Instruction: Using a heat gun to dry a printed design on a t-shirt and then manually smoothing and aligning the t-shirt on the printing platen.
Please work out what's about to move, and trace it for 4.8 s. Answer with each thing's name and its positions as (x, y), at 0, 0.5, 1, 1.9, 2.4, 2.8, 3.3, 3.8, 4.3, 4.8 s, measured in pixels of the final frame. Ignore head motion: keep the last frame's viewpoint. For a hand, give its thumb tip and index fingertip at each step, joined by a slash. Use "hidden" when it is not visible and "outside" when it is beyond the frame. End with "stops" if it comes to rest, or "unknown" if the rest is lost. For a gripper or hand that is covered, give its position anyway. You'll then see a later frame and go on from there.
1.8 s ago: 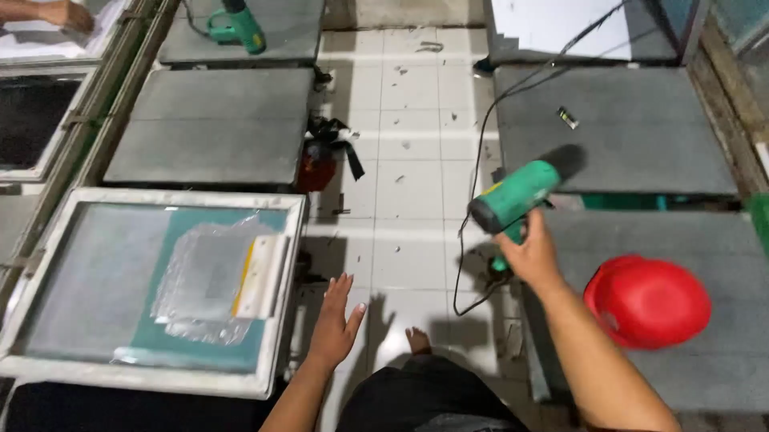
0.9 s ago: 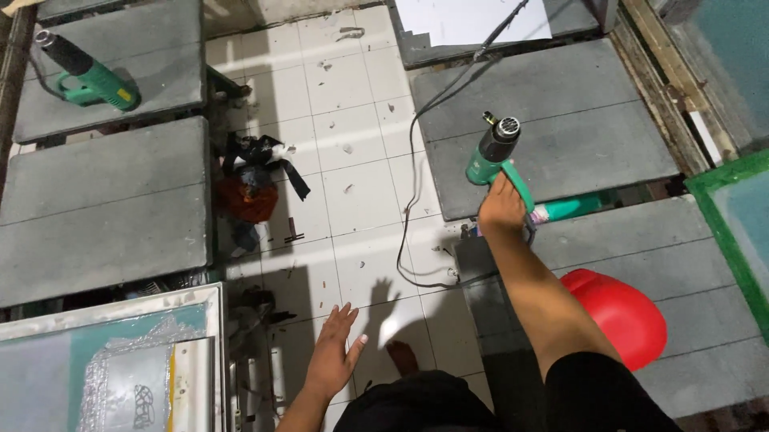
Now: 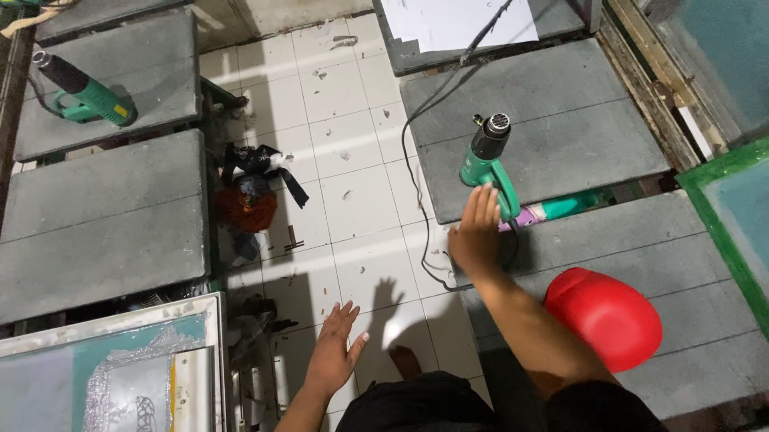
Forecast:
left hand: (365, 335)/(359, 308) (322, 363)/(293, 334) outside outside outside outside outside outside outside outside/(200, 418)
right hand: (455, 227)/(477, 188) (354, 334)/(344, 307) outside outside outside outside outside outside outside (388, 300)/(378, 302)

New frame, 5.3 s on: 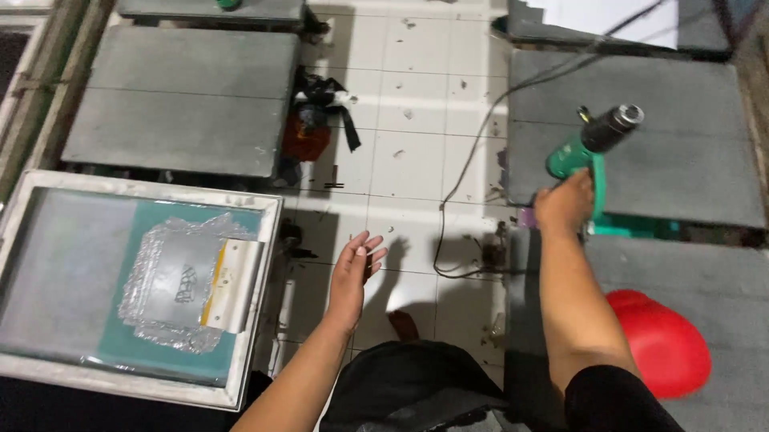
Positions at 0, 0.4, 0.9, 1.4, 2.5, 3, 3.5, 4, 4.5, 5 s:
green heat gun with black nozzle: (585, 150) (514, 163) outside outside outside outside outside outside outside outside
left hand: (359, 249)/(366, 233) (290, 301)/(298, 283) outside outside outside outside outside outside outside outside
right hand: (544, 192)/(586, 168) (506, 187)/(523, 172) outside/(234, 427) outside outside outside outside outside outside outside

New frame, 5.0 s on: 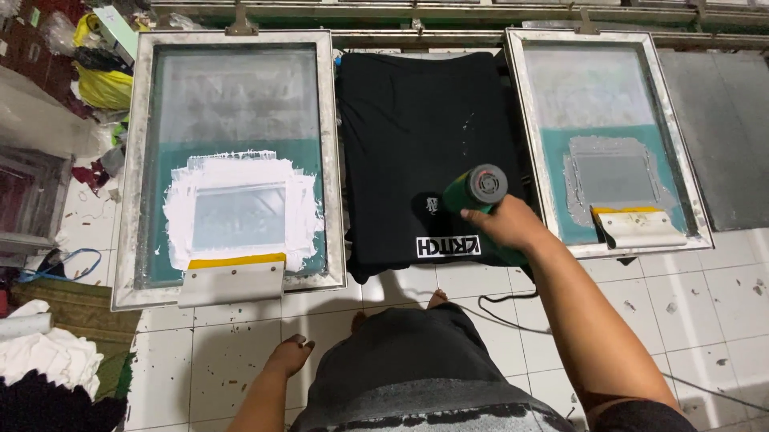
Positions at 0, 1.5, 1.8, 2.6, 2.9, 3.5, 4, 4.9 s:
green heat gun with black nozzle: (473, 198) (493, 191) (494, 190) (491, 191) (490, 182) (484, 195) (480, 206) (492, 208)
left hand: (313, 342)/(306, 339) (308, 341)/(299, 338) (310, 346)/(301, 344) (297, 347)/(290, 346) (305, 348)/(299, 358) (294, 356)/(293, 351) stops
right hand: (464, 214)/(472, 205) (482, 200)/(490, 215) (481, 199)/(488, 215) (484, 195)/(486, 215) (481, 187)/(484, 206) (477, 201)/(484, 218) (471, 217)/(473, 219) (485, 219)/(495, 233)

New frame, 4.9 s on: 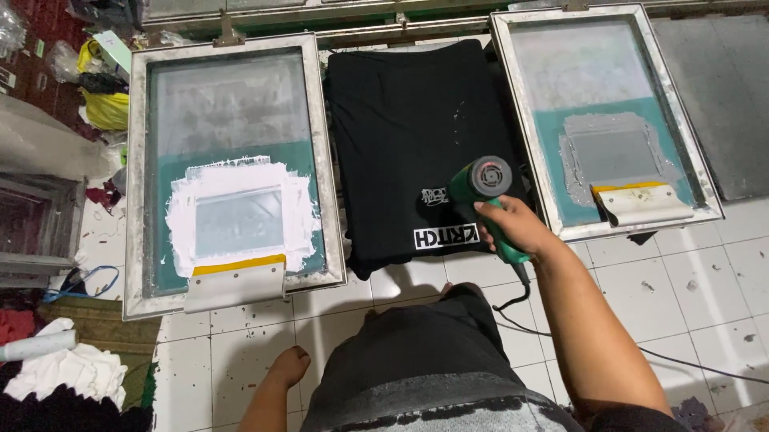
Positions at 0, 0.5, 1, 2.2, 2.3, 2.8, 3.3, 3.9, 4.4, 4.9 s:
green heat gun with black nozzle: (481, 193) (472, 182) (463, 181) (504, 193) (505, 190) (463, 190) (481, 179) (453, 205) (486, 187) (469, 188)
right hand: (475, 205)/(486, 218) (466, 193)/(475, 209) (456, 188)/(465, 205) (498, 200)/(502, 215) (498, 197)/(500, 208) (459, 197)/(467, 213) (471, 185)/(475, 198) (450, 216)/(462, 234) (478, 196)/(485, 211) (462, 200)/(470, 210)

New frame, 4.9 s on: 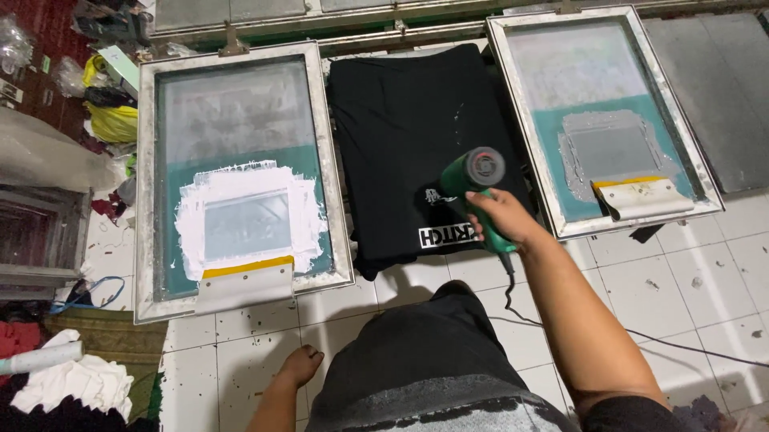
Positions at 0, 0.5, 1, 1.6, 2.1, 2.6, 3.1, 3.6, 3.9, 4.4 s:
green heat gun with black nozzle: (472, 184) (469, 179) (478, 179) (486, 184) (495, 182) (518, 168) (518, 165) (507, 168) (514, 162) (510, 158)
left hand: (325, 351)/(318, 350) (309, 364)/(303, 363) (314, 346)/(306, 358) (317, 346)/(313, 353) (331, 324)/(316, 321) (334, 340)/(329, 342) (334, 327)/(332, 331) (339, 329)/(336, 336) stops
right hand: (466, 195)/(474, 205) (463, 191)/(467, 199) (467, 189)/(476, 200) (477, 195)/(482, 204) (492, 194)/(505, 207) (514, 182)/(522, 189) (515, 179)/(525, 188) (509, 183)/(516, 194) (510, 175)/(515, 184) (507, 170)/(518, 184)

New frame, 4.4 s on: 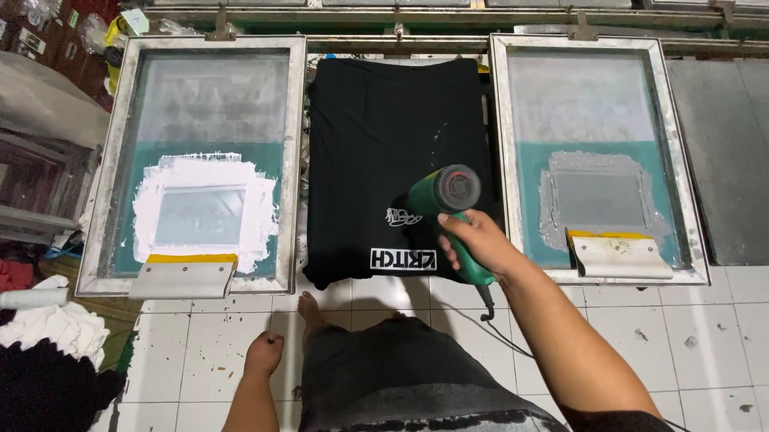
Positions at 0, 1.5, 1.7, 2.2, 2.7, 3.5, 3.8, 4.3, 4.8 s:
green heat gun with black nozzle: (445, 205) (446, 212) (435, 213) (455, 203) (443, 203) (445, 210) (439, 207) (424, 212) (424, 228)
left hand: (277, 338)/(281, 341) (276, 338)/(278, 345) (277, 337)/(278, 346) (278, 336)/(277, 347) (277, 336)/(277, 339) (277, 338)/(278, 344) (272, 337)/(272, 341) (266, 347)/(266, 355) (267, 342)/(267, 355)
right hand: (439, 218)/(449, 234) (438, 224)/(445, 233) (431, 227)/(440, 240) (447, 214)/(453, 226) (439, 214)/(446, 228) (441, 224)/(446, 244) (436, 219)/(439, 233) (421, 227)/(435, 250) (419, 245)/(429, 249)

